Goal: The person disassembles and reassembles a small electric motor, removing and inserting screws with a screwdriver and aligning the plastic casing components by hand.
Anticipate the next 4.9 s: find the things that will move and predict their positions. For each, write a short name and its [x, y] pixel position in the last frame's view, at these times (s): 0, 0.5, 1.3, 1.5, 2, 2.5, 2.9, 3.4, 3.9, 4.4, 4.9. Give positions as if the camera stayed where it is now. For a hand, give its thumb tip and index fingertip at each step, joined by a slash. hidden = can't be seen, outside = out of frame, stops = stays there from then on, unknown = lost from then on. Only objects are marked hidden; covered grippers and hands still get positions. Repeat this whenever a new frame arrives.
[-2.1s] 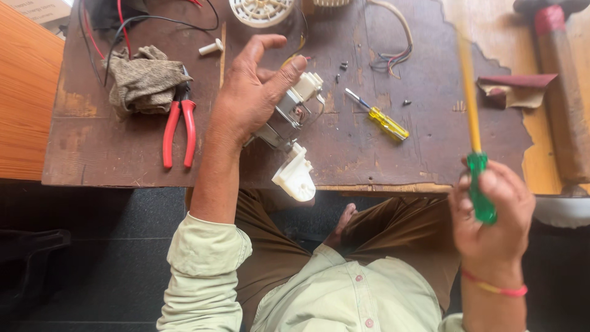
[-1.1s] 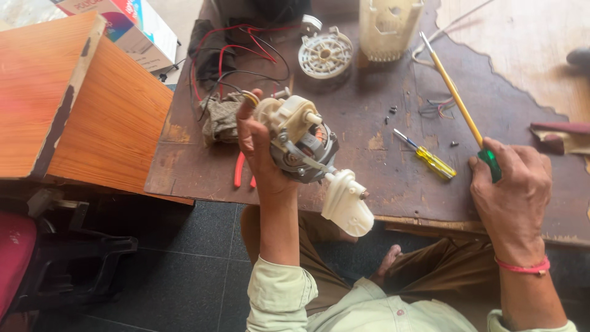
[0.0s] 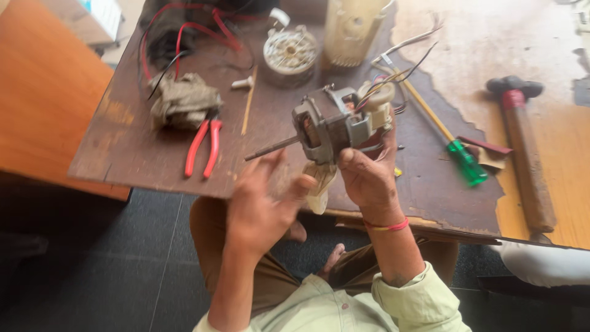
small electric motor with cream plastic gearbox and bracket: [336, 122] [279, 103] [275, 108] [276, 108] [264, 117] [265, 125] [260, 119] [319, 136] [325, 132] [320, 130] [318, 127]
left hand: [313, 184]/[280, 148] [300, 133]/[262, 93] [275, 137]/[246, 97] [273, 145]/[246, 99] [227, 141]/[250, 101] [216, 150]/[257, 101] [244, 124]/[263, 107] [297, 123]/[310, 120] [295, 127]/[317, 125] [296, 130]/[312, 138] [277, 125]/[276, 124]
right hand: [345, 154]/[372, 97] [315, 193]/[364, 100] [304, 198]/[310, 170] [307, 195]/[314, 169] [290, 214]/[290, 192] [287, 221]/[293, 197] [377, 176]/[382, 164] [347, 155]/[356, 111] [348, 149]/[352, 116] [344, 146]/[353, 113] [341, 142]/[353, 107]

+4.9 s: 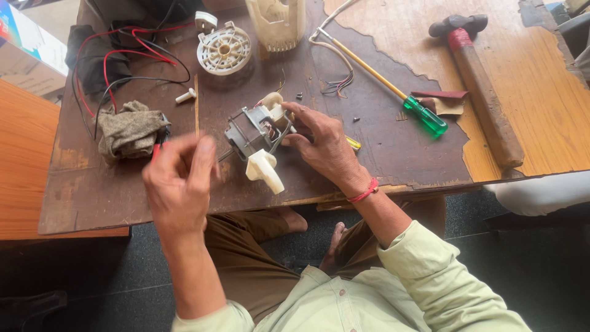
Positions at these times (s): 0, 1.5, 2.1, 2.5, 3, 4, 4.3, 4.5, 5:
small electric motor with cream plastic gearbox and bracket: [258, 131] [259, 119] [273, 127] [276, 129] stops
long screwdriver with green handle and yellow shaft: [385, 84] [392, 126] [375, 206] [373, 206] [377, 207] [385, 199] [393, 205] [396, 197] [386, 205]
left hand: [209, 143]/[211, 141] [276, 118]/[272, 99] [293, 125]/[290, 105] [301, 128]/[296, 112] [301, 135]/[296, 117] [301, 134]/[298, 115] [303, 135]/[301, 116] [301, 139]/[300, 121] [301, 141]/[297, 110]
right hand: [287, 139]/[285, 103] [413, 184]/[408, 164] [402, 251]/[405, 235] [405, 252]/[407, 234] [409, 252]/[411, 235] [433, 239]/[417, 221] [435, 248]/[425, 228] [438, 250]/[443, 209] [413, 255]/[416, 237]

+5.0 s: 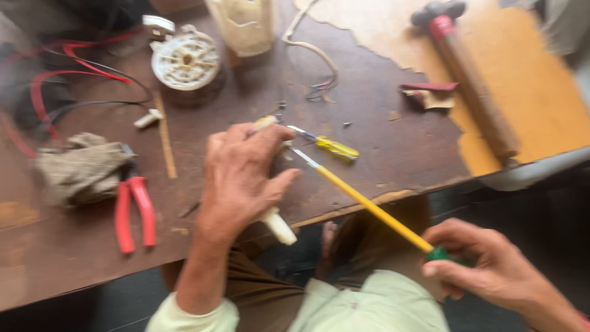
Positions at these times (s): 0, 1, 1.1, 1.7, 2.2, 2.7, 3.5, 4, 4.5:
long screwdriver with green handle and yellow shaft: [395, 224] [390, 201] [392, 197] [393, 190] [403, 176] [397, 158] [411, 143] [422, 122] [432, 120]
left hand: [297, 171]/[289, 135] [292, 175]/[292, 143] [294, 176]/[294, 145] [294, 174]/[293, 140] [294, 168]/[288, 137] [292, 161]/[280, 131] [287, 156]/[271, 127] [288, 158]/[261, 114] [283, 160]/[270, 108]
right hand: [426, 269]/[424, 248] [415, 224]/[409, 219] [417, 221]/[423, 215] [406, 205]/[419, 198] [396, 182]/[400, 178] [380, 159]/[378, 146] [398, 141]/[404, 136] [399, 114]/[402, 110] [281, 143]/[278, 136]

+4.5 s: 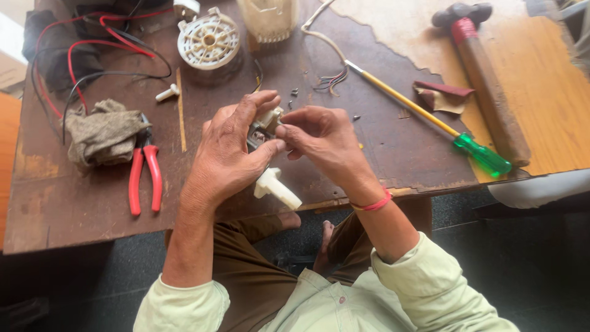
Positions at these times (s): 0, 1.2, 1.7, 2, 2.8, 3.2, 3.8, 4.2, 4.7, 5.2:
small electric motor with cream plastic gearbox and bracket: [261, 136] [262, 137] [267, 138] [268, 139] [267, 141] [259, 136] [277, 143] [274, 142] [278, 145] [277, 135]
left hand: [277, 143]/[270, 92] [265, 129]/[277, 99] [264, 127]/[275, 102] [265, 130]/[275, 103] [264, 129]/[274, 106] [270, 139]/[276, 117] [298, 185]/[292, 115] [284, 145]/[289, 113] [286, 154]/[287, 104] [293, 159]/[288, 101]
right hand: [278, 128]/[277, 122] [273, 150]/[271, 123] [291, 144]/[289, 124] [297, 139]/[297, 115] [293, 134]/[292, 113] [295, 136]/[295, 120] [288, 142]/[291, 116] [292, 146]/[295, 129] [298, 147]/[301, 133] [301, 141]/[301, 136]

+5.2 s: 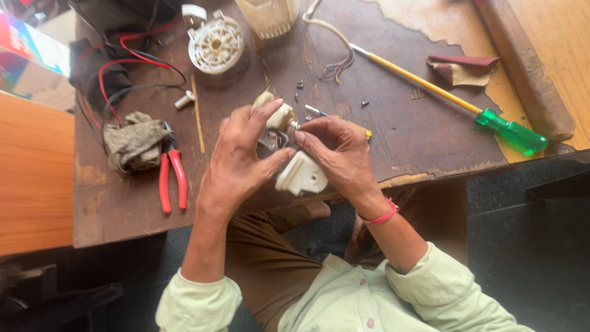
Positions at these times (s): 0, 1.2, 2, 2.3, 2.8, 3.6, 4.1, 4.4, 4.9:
small electric motor with cream plastic gearbox and bracket: [275, 132] [218, 127] [227, 150] [224, 150] [231, 138] [234, 136] [234, 144] stops
left hand: [292, 153]/[279, 99] [254, 128]/[182, 110] [262, 147]/[208, 130] [252, 143]/[217, 126] [257, 135]/[222, 123] [249, 136]/[237, 125] [248, 149]/[224, 133] [239, 150]/[210, 135] [242, 155]/[218, 140]
right hand: [299, 136]/[300, 131] [287, 213]/[295, 193] [264, 203]/[251, 203] [254, 182]/[241, 173] [259, 142]/[266, 132] [269, 167]/[266, 153] [270, 158]/[268, 154] [272, 162]/[267, 153] [274, 173]/[259, 155]

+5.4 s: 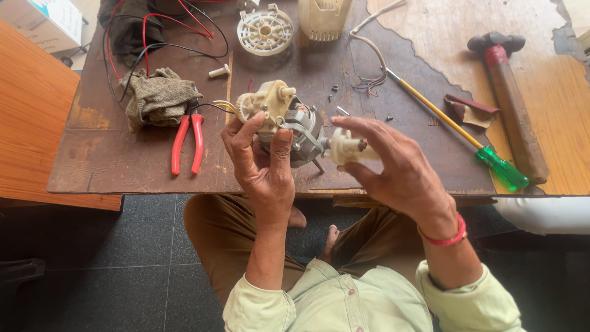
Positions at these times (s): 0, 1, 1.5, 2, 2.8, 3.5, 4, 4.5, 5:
small electric motor with cream plastic gearbox and bracket: [288, 127] [287, 131] [283, 134] [285, 130] [288, 130] [291, 130] [306, 128] stops
left hand: [291, 135]/[265, 117] [286, 140]/[268, 126] [295, 145]/[278, 128] [293, 148]/[275, 130] [296, 144]/[283, 131] [292, 130]/[284, 130] [315, 122]/[300, 109] [313, 125]/[303, 111] [308, 131]/[303, 112]
right hand: [341, 165]/[339, 118] [327, 179]/[343, 133] [315, 149]/[302, 129] [309, 143]/[305, 129] [309, 145]/[306, 133] [314, 145]/[303, 135] [363, 191]/[374, 142] [364, 190]/[381, 143] [373, 185]/[373, 149]

